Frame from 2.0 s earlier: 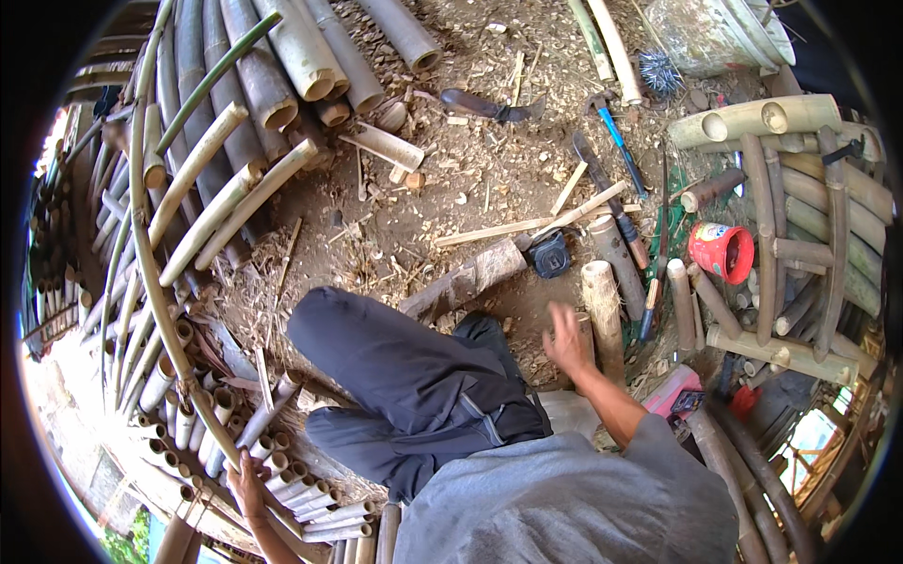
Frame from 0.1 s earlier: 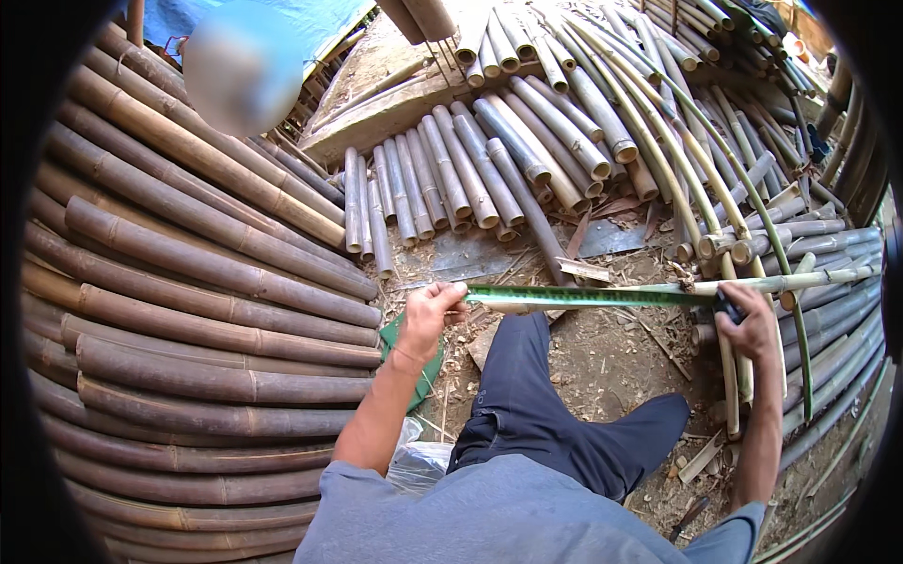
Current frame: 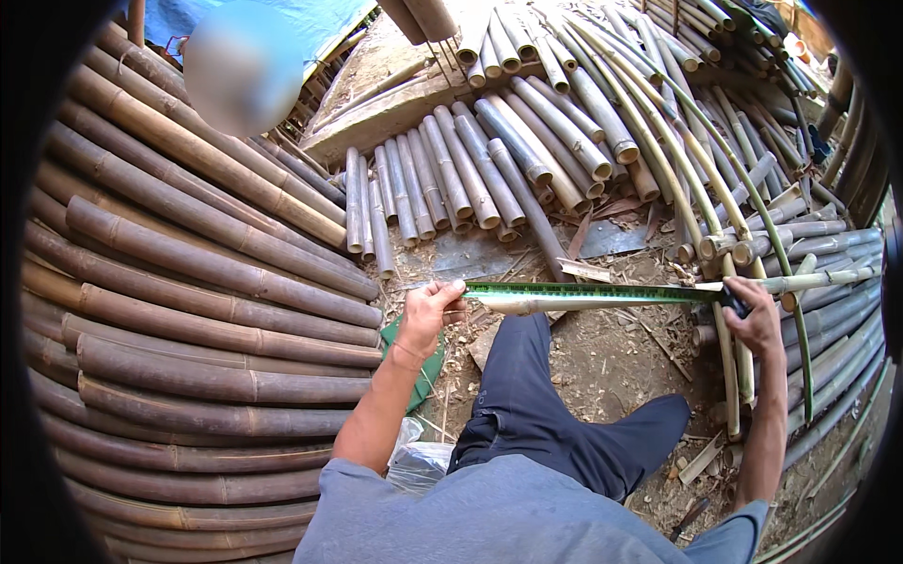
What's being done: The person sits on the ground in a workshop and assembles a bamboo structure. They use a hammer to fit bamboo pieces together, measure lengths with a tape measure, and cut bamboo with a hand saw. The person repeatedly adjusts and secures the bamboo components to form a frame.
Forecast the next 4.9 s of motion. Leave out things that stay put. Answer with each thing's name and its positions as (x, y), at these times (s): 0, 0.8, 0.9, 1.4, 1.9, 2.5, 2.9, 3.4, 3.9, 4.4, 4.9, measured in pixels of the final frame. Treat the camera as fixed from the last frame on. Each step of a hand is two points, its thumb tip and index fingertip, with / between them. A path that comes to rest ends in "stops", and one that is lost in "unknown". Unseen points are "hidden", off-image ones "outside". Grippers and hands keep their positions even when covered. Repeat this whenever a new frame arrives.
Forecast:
tape measure with green blade: (734, 302) (730, 300) (727, 306) (709, 304) (703, 302) (706, 300) (693, 324) (599, 447) (632, 474) (649, 416) (636, 359)
long yellow-green bamboo pole with a knotty joint: (705, 289) (766, 277) (758, 276) (769, 262) (771, 260) (751, 266) (838, 301) stops
left hand: (460, 284)/(458, 292) (494, 296)/(493, 289) (504, 305)/(502, 297) (517, 296)/(514, 288) (515, 297)/(513, 287) (519, 301)/(523, 294) (520, 271)/(518, 264) (705, 200)/(708, 181) (764, 297)/(761, 289) (725, 440)/(707, 453) (726, 367)/(711, 384)
right hand: (731, 312)/(730, 279) (742, 297)/(740, 272) (744, 303)/(743, 278) (742, 298)/(741, 275) (740, 296)/(737, 274) (733, 301)/(730, 286) (732, 318)/(731, 301) (662, 446)/(662, 433) (665, 483)/(666, 476) (698, 453)/(690, 445) (673, 562)/outside

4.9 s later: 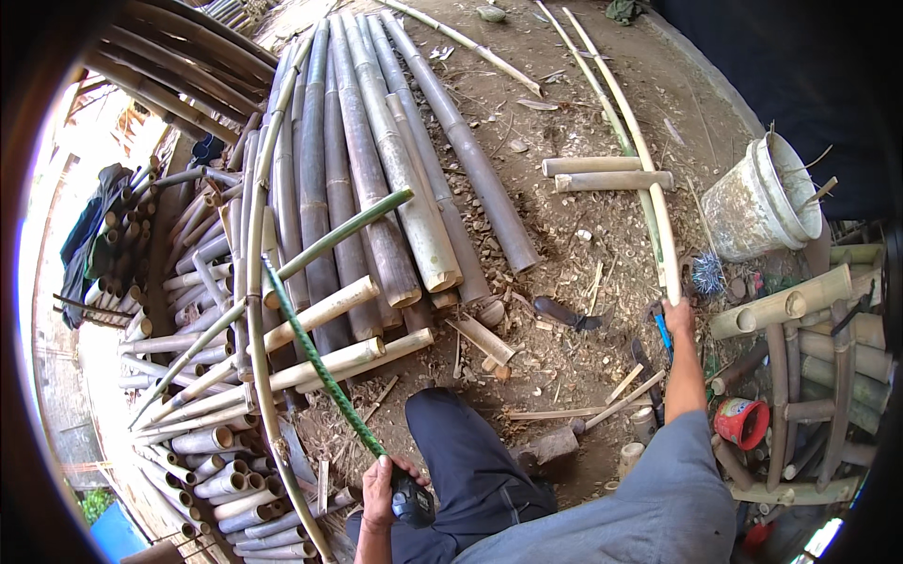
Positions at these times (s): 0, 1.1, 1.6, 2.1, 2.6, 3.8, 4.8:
tape measure with green blade: (411, 501) (569, 463) (601, 431) (604, 422) stops
pale bamboo pole with a short crosspiece: (642, 148) (637, 295) stops
left hand: (381, 458)/(404, 469) (557, 436)/(554, 437) (455, 433)/(461, 429) (415, 481)/(421, 479) stops
right hand: (662, 299)/(680, 300) (565, 475)/(568, 447) (591, 433)/(601, 417) (596, 425)/(605, 409) stops

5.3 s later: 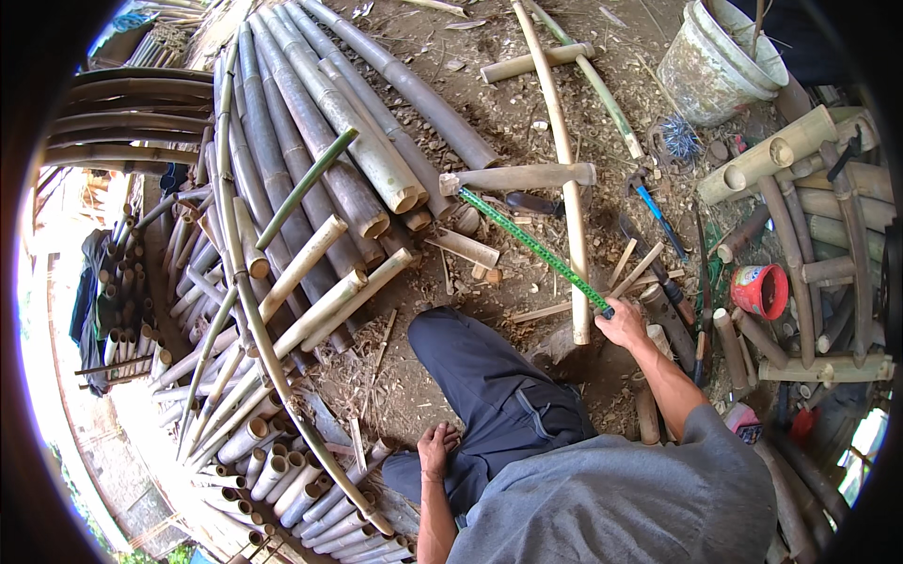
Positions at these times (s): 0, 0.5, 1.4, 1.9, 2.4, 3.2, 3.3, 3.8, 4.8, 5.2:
tape measure with green blade: (607, 313) (603, 310) (600, 307) (454, 443) (339, 437) (338, 402) (329, 412) (330, 414) (419, 404) (514, 301)
long yellow-green bamboo pole with a knotty joint: (248, 303) (248, 303) (248, 303) (248, 303) (248, 303) (248, 303) (248, 303) (264, 405) (251, 381) (240, 316)
left hand: (441, 423)/(448, 424) (439, 423)/(445, 422) (441, 431)/(448, 429) (436, 563)/(423, 555) (445, 540)/(448, 534) (427, 552)/(432, 547) (417, 558)/(416, 560) (356, 465)/(372, 466) (350, 444)/(362, 449) (322, 433)/(340, 441)
right hand: (599, 318)/(607, 302) (594, 316)/(603, 298) (589, 314)/(595, 294) (492, 367)/(464, 363) (369, 388)/(348, 400) (350, 396)/(325, 409) (348, 399)/(324, 413) (347, 403)/(322, 415) (443, 408)/(422, 397) (513, 315)/(510, 283)

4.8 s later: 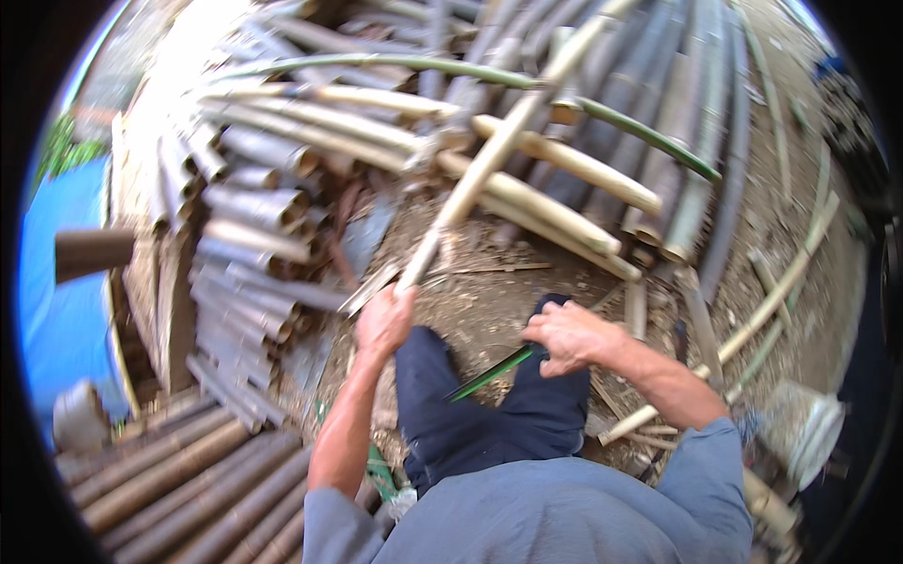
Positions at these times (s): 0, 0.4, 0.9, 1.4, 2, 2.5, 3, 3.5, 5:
tape measure with green blade: (540, 347) (616, 343) (605, 367) stops
long yellow-green bamboo pole with a knotty joint: (494, 152) (490, 104) (502, 44) (464, 123) (468, 152) (466, 172) (476, 165) (536, 164) (504, 141)
curved hand saw with wooden handle: hidden (674, 463) (679, 452) (647, 509) (575, 389) (508, 370) (616, 262) (651, 346) (577, 330)
left hand: (411, 289)/(403, 300) (395, 247)/(395, 271) (368, 234)/(377, 258) (382, 263)/(388, 283) (394, 287)/(398, 300) (399, 307)/(398, 320) (413, 328)/(384, 313) (479, 288)/(475, 300) (450, 271)/(425, 279)
right hand: (549, 368)/(530, 336) (603, 348)/(622, 329) (637, 476)/(651, 478) (624, 512)/(636, 512) (639, 467)/(649, 433) (582, 416)/(578, 379) (644, 473)/(715, 389) (634, 515)/(683, 461) (615, 499)/(634, 456)

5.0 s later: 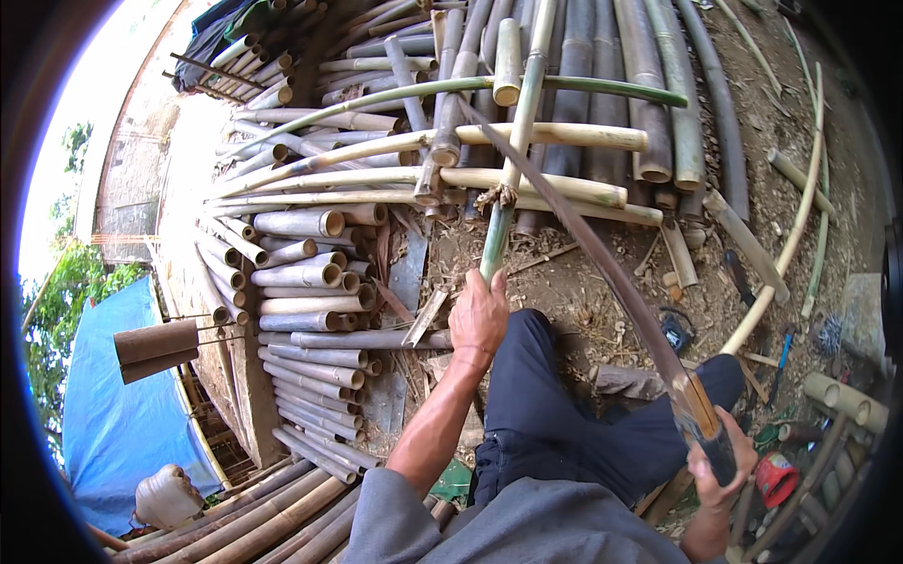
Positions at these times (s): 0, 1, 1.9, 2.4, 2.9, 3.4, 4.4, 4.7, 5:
long yellow-green bamboo pole with a knotty joint: (519, 141) (525, 156) (541, 154) (553, 172) (558, 189) (556, 171) (560, 163) (557, 159) (555, 156)
curved hand saw with wooden handle: (628, 296) (587, 297) (588, 175) (672, 306) (681, 326) (644, 314) (582, 328) (579, 322) (577, 316)
left hand: (501, 272)/(481, 286) (492, 271)/(499, 312) (502, 250)/(521, 300) (544, 295)/(535, 307) (548, 281)/(551, 289) (529, 247)/(538, 285) (529, 244)/(536, 291) (528, 237)/(534, 285) (525, 234)/(531, 281)
right hand: (700, 464)/(714, 414) (739, 375)/(724, 320) (679, 334)/(685, 261) (690, 466)/(709, 415) (681, 474)/(702, 425) (658, 474)/(682, 424) (625, 456)/(641, 408) (624, 453)/(636, 407) (620, 450)/(634, 401)

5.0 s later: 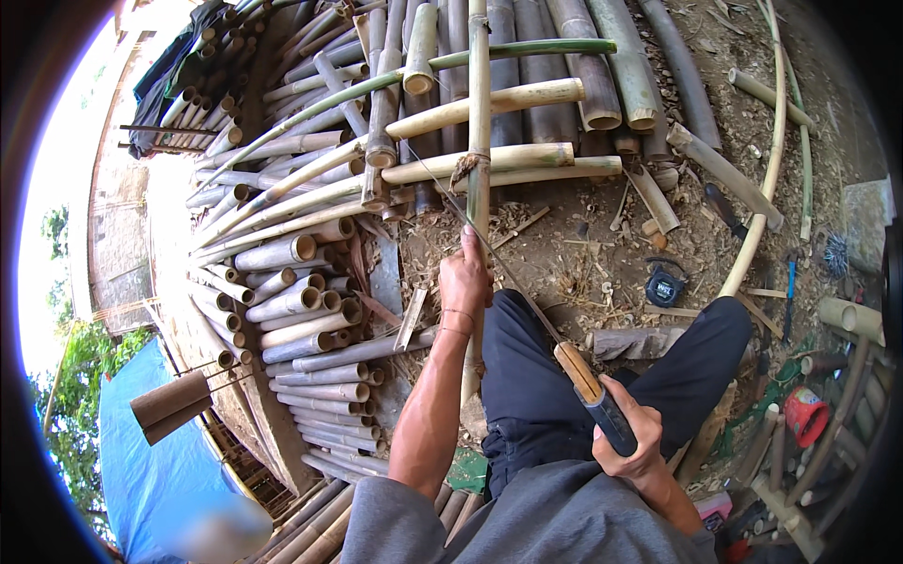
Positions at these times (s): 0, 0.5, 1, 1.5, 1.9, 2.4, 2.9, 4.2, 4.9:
long yellow-green bamboo pole with a knotty joint: (478, 141) (482, 143) (480, 146) (477, 166) (481, 165) (478, 161) (476, 163) (482, 175) (477, 186)
curved hand saw with wooden handle: (528, 299) (531, 299) (527, 297) (521, 293) (524, 284) (548, 332) (530, 311) (486, 246) (546, 322)
left hand: (465, 226)/(486, 271) (467, 225)/(487, 269) (464, 226)/(486, 271) (462, 222)/(484, 269) (469, 220)/(489, 267) (467, 229)/(487, 275) (462, 227)/(483, 274) (491, 300)/(475, 302) (489, 304)/(475, 292)
right hand: (604, 429)/(607, 376) (606, 428)/(609, 376) (606, 424)/(607, 375) (601, 411)/(602, 358) (606, 408)/(609, 356) (620, 453)/(625, 407) (604, 431)/(609, 387) (562, 362)/(562, 308) (606, 431)/(613, 395)

